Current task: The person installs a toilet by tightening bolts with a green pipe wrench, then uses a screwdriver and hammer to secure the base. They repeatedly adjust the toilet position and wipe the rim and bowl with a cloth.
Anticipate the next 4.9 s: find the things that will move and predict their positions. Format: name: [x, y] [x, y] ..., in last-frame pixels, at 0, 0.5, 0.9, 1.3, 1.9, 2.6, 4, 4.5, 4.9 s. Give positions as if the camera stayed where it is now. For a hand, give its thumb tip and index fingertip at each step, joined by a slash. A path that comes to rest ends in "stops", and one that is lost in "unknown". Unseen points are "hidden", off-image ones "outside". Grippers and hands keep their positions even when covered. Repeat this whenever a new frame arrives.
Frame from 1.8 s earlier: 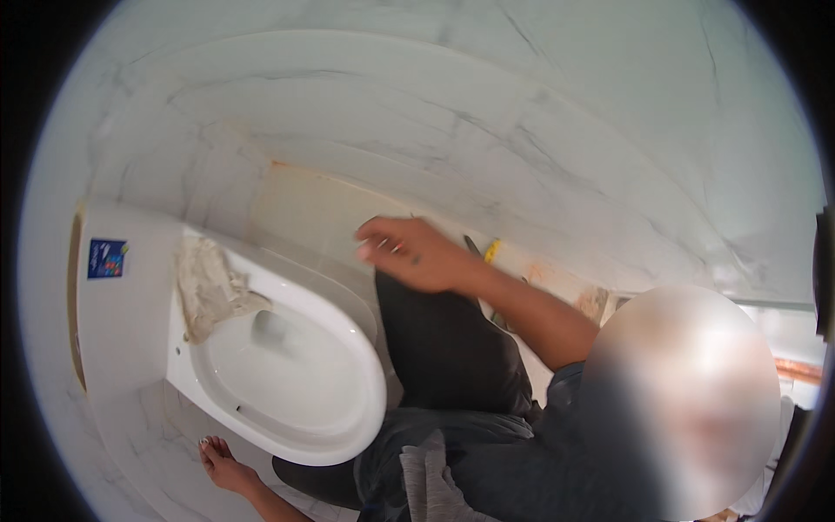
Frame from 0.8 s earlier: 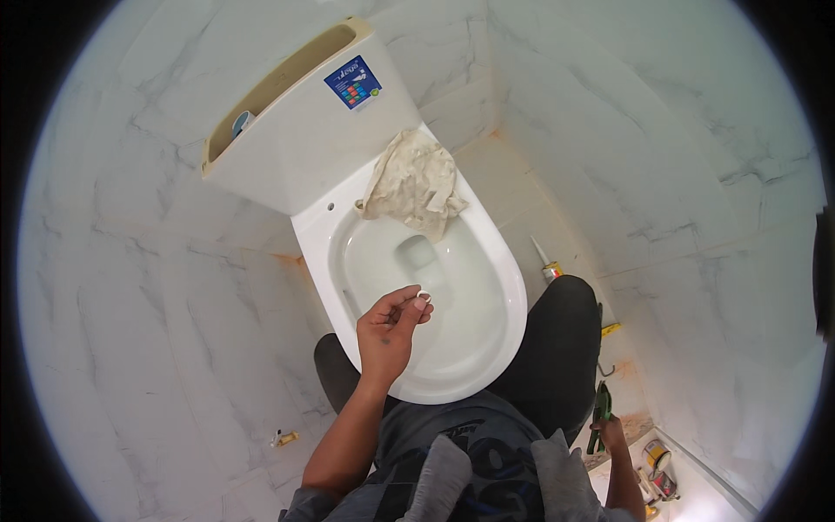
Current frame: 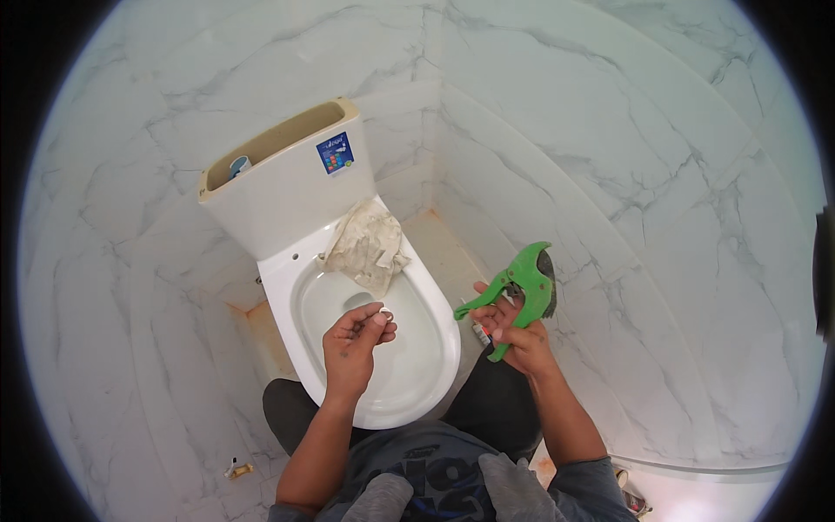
green pipe cutter: [522, 287] [482, 278] [476, 275] [479, 280] [492, 273] [476, 298] [508, 306] [503, 311] [512, 314]
small white plastic ring piece: [388, 315] [427, 305] [421, 294] [422, 295] [433, 294] [457, 295] [492, 317] [488, 326] [499, 323]
left hand: [378, 316]/[380, 305] [425, 302]/[428, 304] [420, 292]/[419, 290] [422, 293]/[421, 292] [428, 291]/[429, 290] [446, 296]/[450, 293] [478, 320]/[484, 314] [474, 327]/[481, 322] [489, 323]/[488, 323]
right hand: [499, 334]/[494, 282] [468, 318]/[453, 297] [462, 327]/[451, 298] [470, 333]/[455, 302] [474, 319]/[465, 285] [480, 334]/[487, 287] [520, 338]/[525, 286] [516, 333]/[518, 288] [523, 339]/[525, 290]

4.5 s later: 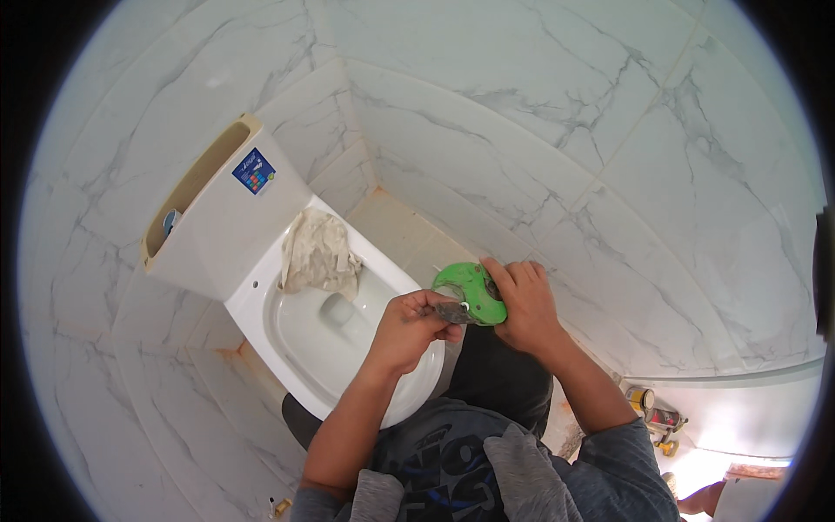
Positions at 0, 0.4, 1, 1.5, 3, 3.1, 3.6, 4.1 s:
green pipe cutter: [472, 292] [480, 292] [494, 295] [513, 297] [575, 347] stops
small white plastic ring piece: [463, 307] [474, 302] [494, 303] [520, 298] [580, 326] [582, 327] hidden hidden
left hand: [449, 312]/[454, 305] [463, 304]/[463, 305] [482, 302]/[480, 304] [508, 298]/[504, 299] [580, 326]/[580, 328] [581, 327]/[580, 325] [595, 339]/[591, 336] [592, 329]/[587, 326]
right hand: [497, 303]/[485, 257] [506, 307]/[494, 258] [514, 311]/[504, 260] [535, 310]/[535, 259] [594, 365]/[611, 328] [595, 365]/[613, 329] [599, 374]/[619, 342] [611, 368]/[625, 333]

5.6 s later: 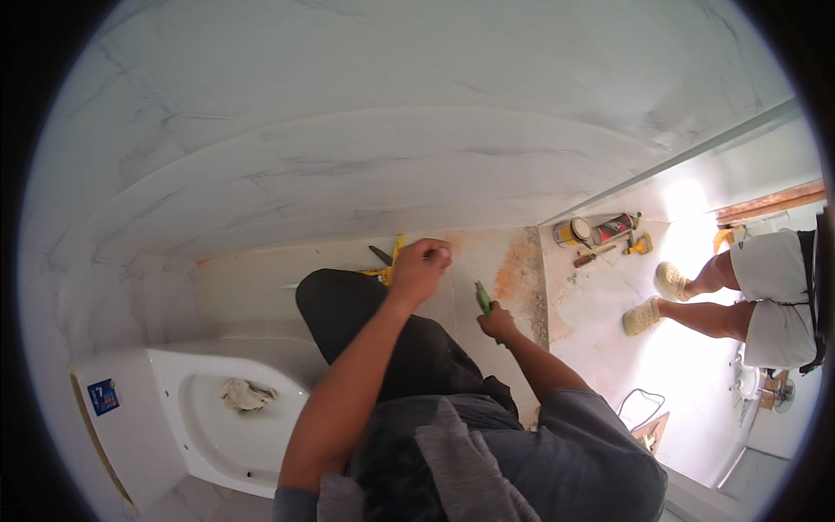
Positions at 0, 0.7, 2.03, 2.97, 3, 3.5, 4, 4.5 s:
brown-handled screwdriver: [592, 256] hidden [576, 274] [297, 477] [300, 469] [312, 454] stops
left hand: [444, 250]/[449, 250] [190, 424]/[189, 420] [235, 506]/[235, 503] [286, 470]/[290, 468] [291, 464]/[295, 463] [285, 435]/[284, 432] [249, 407]/[249, 405] [250, 414]/[250, 411]
right hand: [478, 318]/[493, 305] [578, 272]/[580, 270] [571, 243]/[579, 235] [216, 465]/[202, 457] [202, 453]/[187, 446] [205, 393]/[179, 407] [206, 391]/[177, 408] [203, 386]/[178, 410]

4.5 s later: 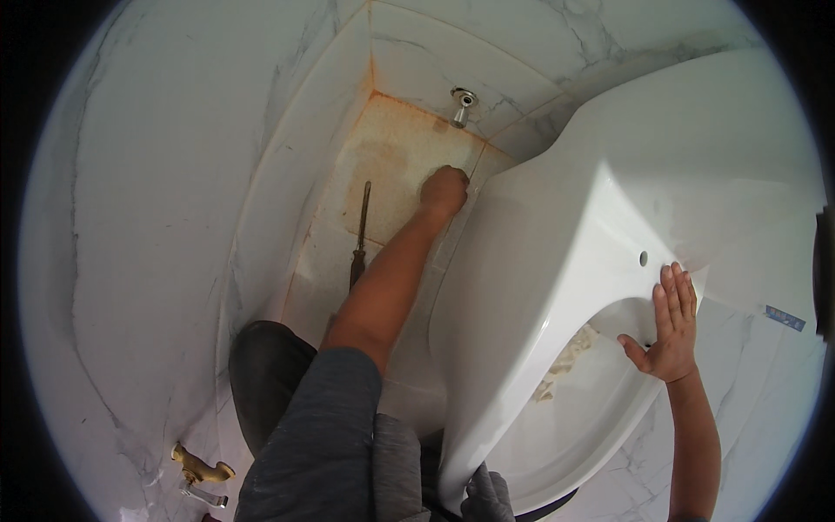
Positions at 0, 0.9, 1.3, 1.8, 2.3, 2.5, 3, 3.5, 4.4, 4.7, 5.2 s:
left hand: [466, 186]/[465, 184] [473, 187]/[475, 186] [473, 194]/[471, 192] [474, 196]/[473, 195] [473, 196]/[475, 195] [473, 194]/[475, 194] [471, 198]/[475, 197] [474, 196]/[477, 194] [471, 191]/[465, 185] [473, 197]/[464, 189] [430, 206]/[416, 192]
right hand: [627, 332]/[656, 281] [631, 331]/[658, 281] [632, 331]/[657, 281] [632, 330]/[658, 282] [648, 321]/[679, 286] [655, 344]/[691, 318] [585, 460]/[586, 452] stops

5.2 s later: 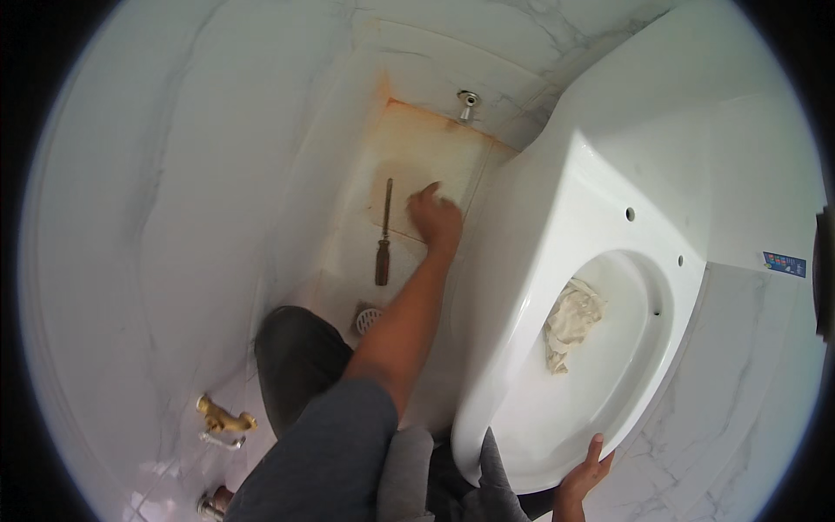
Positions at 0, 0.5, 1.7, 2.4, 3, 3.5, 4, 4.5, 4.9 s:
brown-handled screwdriver: [385, 234] [399, 210] [431, 201] [432, 178] [434, 171] [431, 168] [436, 165] [445, 167] [437, 172]
left hand: [447, 200]/[434, 188] [399, 236]/[387, 229] [425, 212]/[422, 206] [420, 184]/[417, 175] [422, 176]/[422, 167] [421, 171]/[421, 162] [425, 168]/[424, 160] [434, 173]/[436, 164] [423, 175]/[425, 164]

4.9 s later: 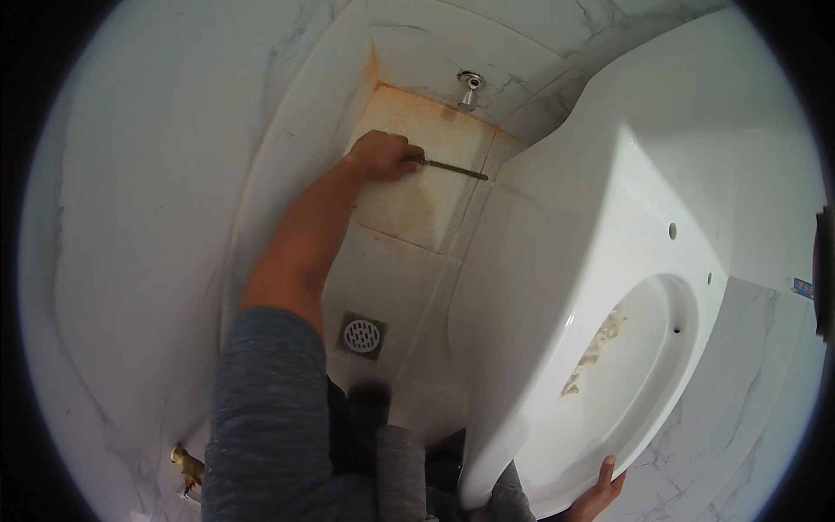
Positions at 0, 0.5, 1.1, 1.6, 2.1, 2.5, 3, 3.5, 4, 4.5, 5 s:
left hand: [416, 168]/[418, 155] [420, 169]/[422, 158] [422, 167]/[422, 153] [414, 142]/[403, 137] [422, 142]/[425, 146] unknown
right hand: [612, 457]/[615, 450] [611, 456]/[615, 447] [610, 454]/[613, 445] [609, 451]/[609, 444] [657, 440]/[667, 436] [642, 497]/[634, 495] [431, 493]/[424, 491] [418, 516]/[413, 516] outside outside outside

